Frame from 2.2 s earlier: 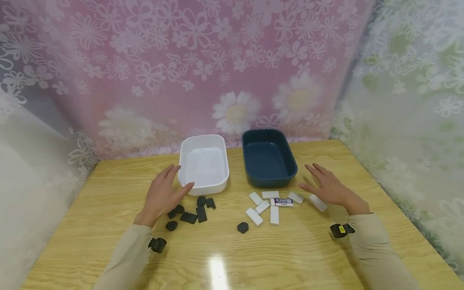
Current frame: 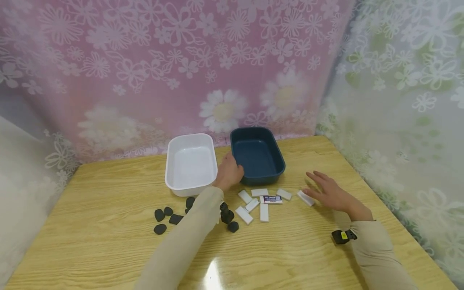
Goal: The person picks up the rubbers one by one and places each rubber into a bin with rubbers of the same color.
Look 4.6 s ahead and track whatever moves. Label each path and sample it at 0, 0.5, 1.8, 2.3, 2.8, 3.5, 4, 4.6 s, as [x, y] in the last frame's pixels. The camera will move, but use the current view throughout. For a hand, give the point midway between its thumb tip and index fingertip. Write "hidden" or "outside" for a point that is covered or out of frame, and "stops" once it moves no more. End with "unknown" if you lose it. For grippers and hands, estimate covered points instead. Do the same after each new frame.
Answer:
white eraser: [306, 197] [305, 198] [298, 167] [272, 155] [258, 159] [253, 163] [252, 167] [251, 167]

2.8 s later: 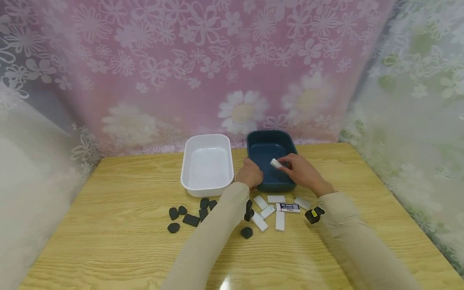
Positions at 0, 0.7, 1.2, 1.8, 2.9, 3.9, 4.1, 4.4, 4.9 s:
white eraser: [276, 164] [270, 167] [269, 172] stops
off-white eraser: [302, 203] [302, 203] [302, 203] [302, 203] [302, 203] [299, 201] [299, 201] [301, 195] [288, 163]
right hand: [283, 166] [276, 169] [276, 172] [276, 173] [306, 185] [304, 202] [304, 201] [306, 196] [294, 165]

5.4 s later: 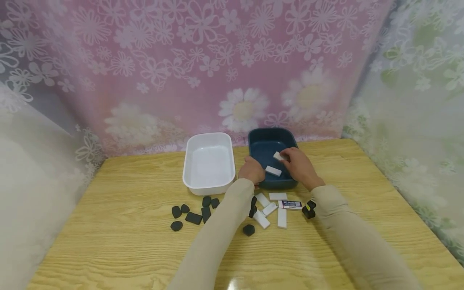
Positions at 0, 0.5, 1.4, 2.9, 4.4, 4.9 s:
off-white eraser: [279, 156] [277, 160] [278, 166] stops
eraser with purple printed sleeve: [290, 205] [290, 205] [290, 205] [290, 205] [294, 194] [288, 163]
left hand: [259, 166] [259, 166] [259, 165] [256, 153] stops
right hand: [285, 158] [284, 162] [285, 170] [301, 163] [300, 197] [293, 168]

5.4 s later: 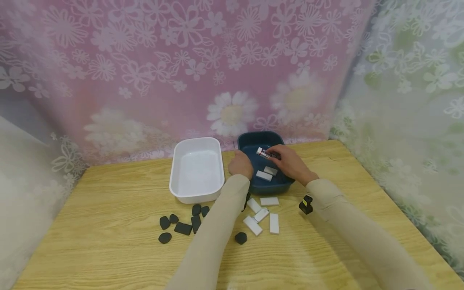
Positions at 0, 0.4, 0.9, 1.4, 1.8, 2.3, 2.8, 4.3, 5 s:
eraser with purple printed sleeve: [267, 154] [263, 157] [263, 159] [263, 160] [258, 160] stops
white eraser: [274, 223] [274, 223] [274, 223] [274, 223] [274, 223] [274, 223] [275, 226] [264, 156] [263, 158]
right hand: [271, 157] [268, 157] [269, 160] [267, 161] [268, 163] [273, 204] [275, 212] [268, 158] [267, 159]

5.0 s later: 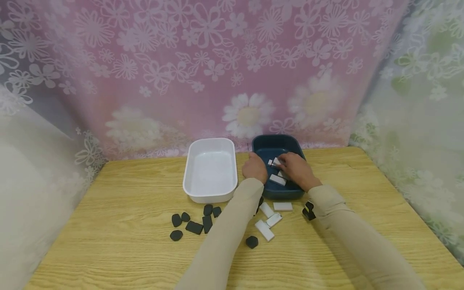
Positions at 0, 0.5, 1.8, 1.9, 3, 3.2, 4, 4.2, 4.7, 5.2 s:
white eraser: [283, 206] [283, 206] [283, 206] [283, 206] [280, 206] [281, 207] [289, 185] [286, 173] [277, 170] [278, 171]
right hand: [282, 163] [283, 166] [296, 186] [297, 191] [287, 210] [288, 210] [296, 188] [293, 177] [284, 172] [284, 173]

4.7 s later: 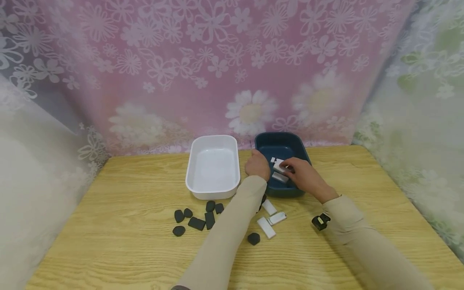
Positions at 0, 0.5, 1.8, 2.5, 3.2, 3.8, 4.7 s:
white eraser with pale sleeve: [278, 218] [278, 218] [278, 218] [278, 218] [277, 219] [295, 202] [284, 164]
right hand: [287, 170] [287, 171] [294, 174] [288, 217] [281, 219] [300, 204] [292, 167]

